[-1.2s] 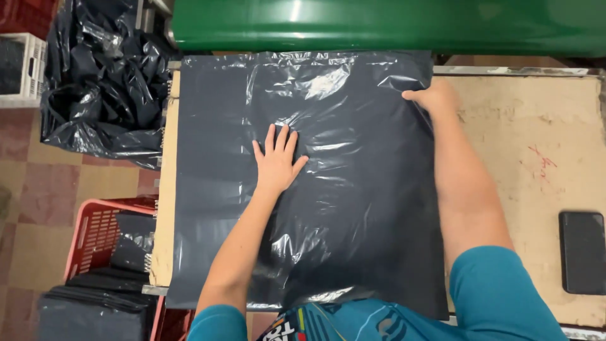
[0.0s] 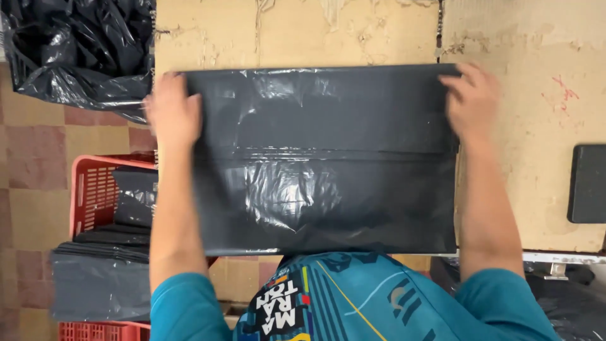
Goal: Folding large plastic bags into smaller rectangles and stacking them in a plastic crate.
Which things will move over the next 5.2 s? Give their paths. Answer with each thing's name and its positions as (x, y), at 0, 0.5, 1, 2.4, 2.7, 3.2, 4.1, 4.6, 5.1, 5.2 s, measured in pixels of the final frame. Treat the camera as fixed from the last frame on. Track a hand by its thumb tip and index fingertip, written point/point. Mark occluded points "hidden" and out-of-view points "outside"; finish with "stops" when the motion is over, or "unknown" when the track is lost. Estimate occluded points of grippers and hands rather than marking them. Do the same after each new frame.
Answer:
black plastic bag: (322, 159) (319, 161) (330, 130) (325, 152) (326, 155) (329, 182) (370, 158) (372, 172) (269, 212) (216, 223)
left hand: (195, 100)/(183, 77) (235, 102)/(224, 75) (161, 81)/(156, 78) (303, 151)/(290, 114) (248, 201)/(229, 164) (286, 252)/(273, 245) (307, 160)/(301, 164) (376, 134)/(372, 122) (199, 275)/(183, 262) (143, 288)/(126, 282)
right hand: (448, 89)/(438, 81) (397, 94)/(403, 66) (505, 55)/(496, 51) (345, 140)/(367, 107) (395, 150)/(423, 126) (280, 248)/(279, 230) (376, 213)/(373, 212) (417, 199)/(427, 185) (297, 179)/(293, 159) (251, 207)/(241, 182)

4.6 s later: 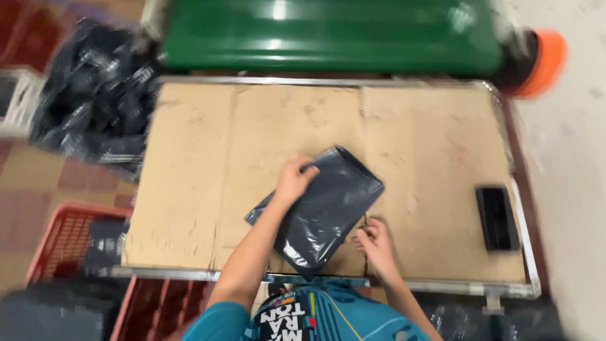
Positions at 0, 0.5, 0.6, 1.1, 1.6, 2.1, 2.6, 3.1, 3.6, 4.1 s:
black plastic bag: (320, 208) (228, 240) (178, 252) (50, 253) (116, 251) (92, 255) (107, 245) (107, 245) (107, 245) hidden
left hand: (316, 171)/(313, 163) (150, 279)/(138, 267) (93, 297)/(78, 292) outside (76, 273)/(74, 274) (91, 263)/(79, 264) (74, 252)/(61, 244) (226, 233)/(226, 226) (277, 222)/(276, 217) (264, 204)/(264, 200)
right hand: (358, 231)/(369, 222) (254, 210)/(253, 195) (212, 236)/(207, 214) (62, 234)/(57, 222) (120, 236)/(122, 227) (92, 247)/(91, 234) (149, 220)/(148, 206) (340, 196)/(350, 180) (378, 199)/(393, 184) (379, 195)/(392, 182)

